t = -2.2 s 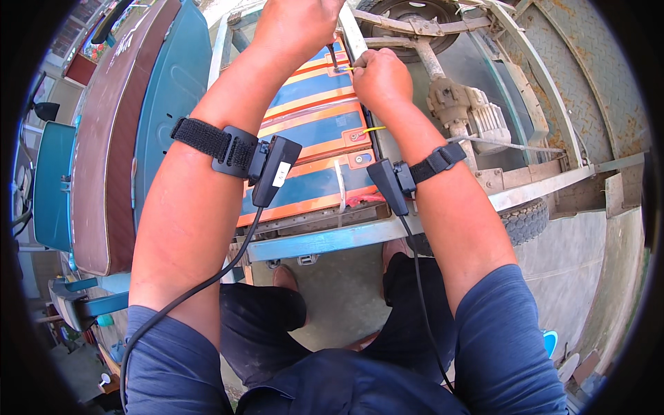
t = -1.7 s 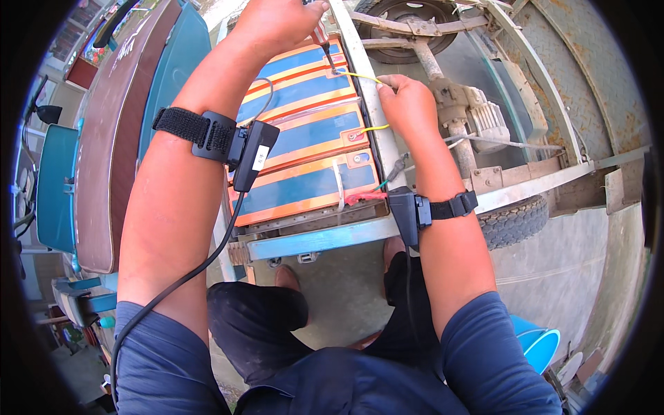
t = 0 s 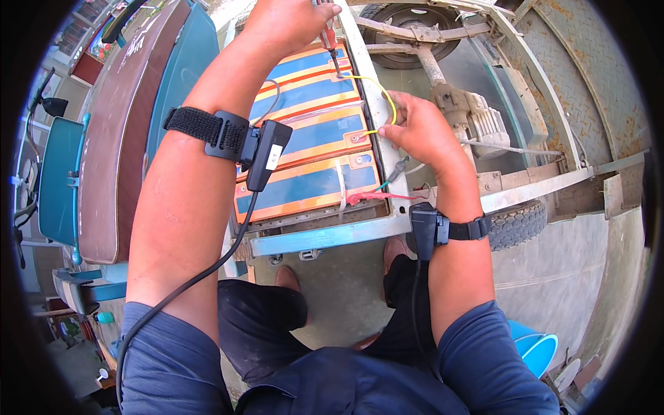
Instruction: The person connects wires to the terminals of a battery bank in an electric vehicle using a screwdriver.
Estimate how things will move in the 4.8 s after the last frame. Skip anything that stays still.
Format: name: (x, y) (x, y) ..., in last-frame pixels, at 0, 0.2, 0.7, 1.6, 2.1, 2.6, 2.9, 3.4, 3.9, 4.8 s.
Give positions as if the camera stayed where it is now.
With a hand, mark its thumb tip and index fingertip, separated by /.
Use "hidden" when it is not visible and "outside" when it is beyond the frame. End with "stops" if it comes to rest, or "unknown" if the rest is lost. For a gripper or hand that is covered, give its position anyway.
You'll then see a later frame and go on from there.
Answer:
short yellow wire: (389, 98) (386, 92) (387, 96) (369, 104) (370, 104) (371, 104) (373, 106) (374, 107) (381, 103) (343, 107)
right hand: (382, 131)/(380, 100) (378, 122)/(380, 92) (380, 131)/(382, 106) (372, 126)/(365, 107) (371, 124)/(369, 114) (372, 128)/(367, 113) (374, 130)/(366, 114) (374, 130)/(368, 116) (373, 123)/(368, 104) (355, 118)/(350, 115)

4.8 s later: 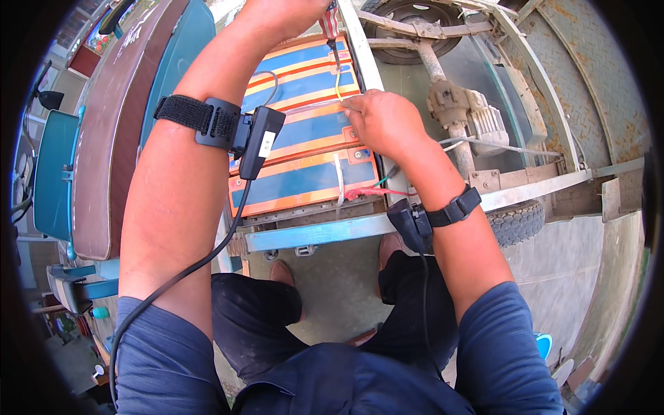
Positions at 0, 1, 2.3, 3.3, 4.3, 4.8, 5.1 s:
left hand: outside outside outside outside outside (353, 5)/outside (343, 8)/outside
right hand: (354, 112)/(350, 108) (365, 114)/(363, 115) stops

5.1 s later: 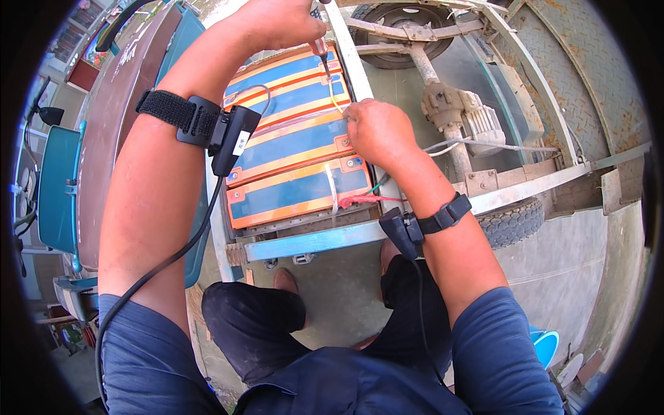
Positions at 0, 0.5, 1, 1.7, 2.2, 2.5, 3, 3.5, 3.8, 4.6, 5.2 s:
left hand: (325, 19)/(312, 4) (313, 14)/(297, 3) (325, 17)/outside (314, 13)/outside (319, 16)/(303, 2) (311, 16)/(297, 2) (313, 16)/(306, 5) (316, 19)/(301, 4) (325, 19)/(316, 4) (322, 19)/outside (324, 15)/outside

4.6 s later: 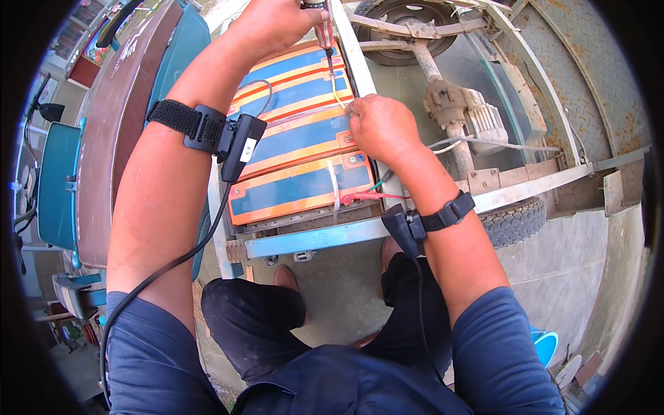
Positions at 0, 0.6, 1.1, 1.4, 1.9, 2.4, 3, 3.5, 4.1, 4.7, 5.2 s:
left hand: (327, 14)/outside (329, 10)/outside (330, 4)/outside outside outside outside outside outside outside outside outside

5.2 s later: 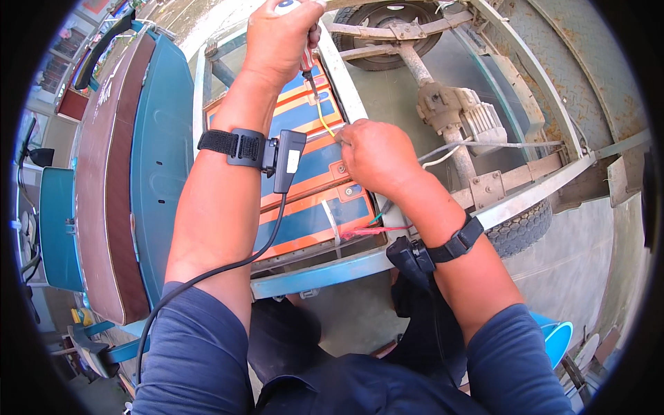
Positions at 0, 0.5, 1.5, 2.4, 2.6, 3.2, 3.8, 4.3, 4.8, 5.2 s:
red and white screwdriver: (306, 56) (195, 99) (207, 325) (299, 137) (308, 136) (322, 148) (323, 147) (320, 140) (314, 142) (319, 134)
short yellow wire: (332, 134) (348, 136) (357, 150) (360, 138) (360, 138) (362, 140) (368, 143) (368, 145) (370, 144) (361, 141)
left hand: (321, 9)/(312, 14) (171, 31)/(169, 32) (207, 318)/(154, 278) (309, 106)/(269, 77) (317, 109)/(280, 77) (331, 130)/(320, 105) (333, 87)/(346, 91) (343, 77)/(368, 85) (318, 77)/(310, 68) (334, 127)/(317, 81)
right hand: (347, 145)/(346, 147) (357, 143)/(359, 123) (355, 219)/(355, 188) (360, 152)/(363, 144) (360, 151)/(362, 144) (358, 151)/(362, 145) (361, 151)/(366, 148) (363, 152)/(368, 148) (366, 149)/(372, 148) (359, 139)/(361, 131)

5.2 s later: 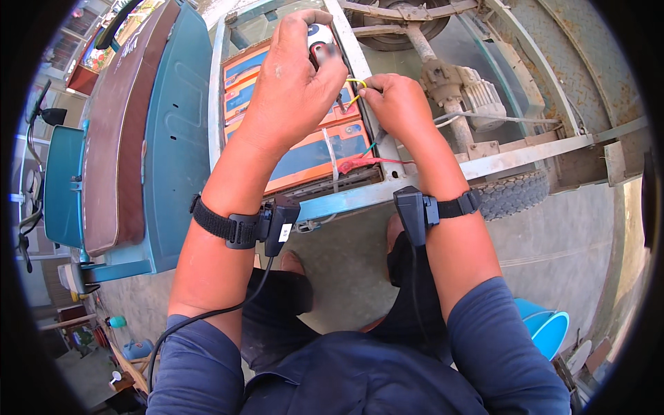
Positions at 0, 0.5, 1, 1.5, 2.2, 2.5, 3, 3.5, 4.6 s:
red and white screwdriver: (327, 64) (324, 69) (327, 69) (319, 66) (315, 65) (316, 66) (314, 70) stops
short yellow wire: (363, 84) (354, 81) hidden hidden (346, 76) (347, 77) (352, 76) (355, 81) hidden
left hand: (339, 58)/(328, 25) (335, 67)/(318, 28) (343, 66)/(319, 27) (338, 64)/(308, 29) (334, 61)/(309, 27) (341, 63)/(313, 27) (332, 59)/(307, 31) (324, 54)/(301, 24) (323, 60)/(301, 31)
right hand: (363, 91)/(366, 86) (356, 87)/(359, 85) (342, 82)/(340, 79) (347, 92)/(350, 73) (344, 97)/(369, 53) (341, 98)/(364, 53) (377, 79)/(403, 61) (360, 93)/(356, 77) (321, 78)/(329, 75)

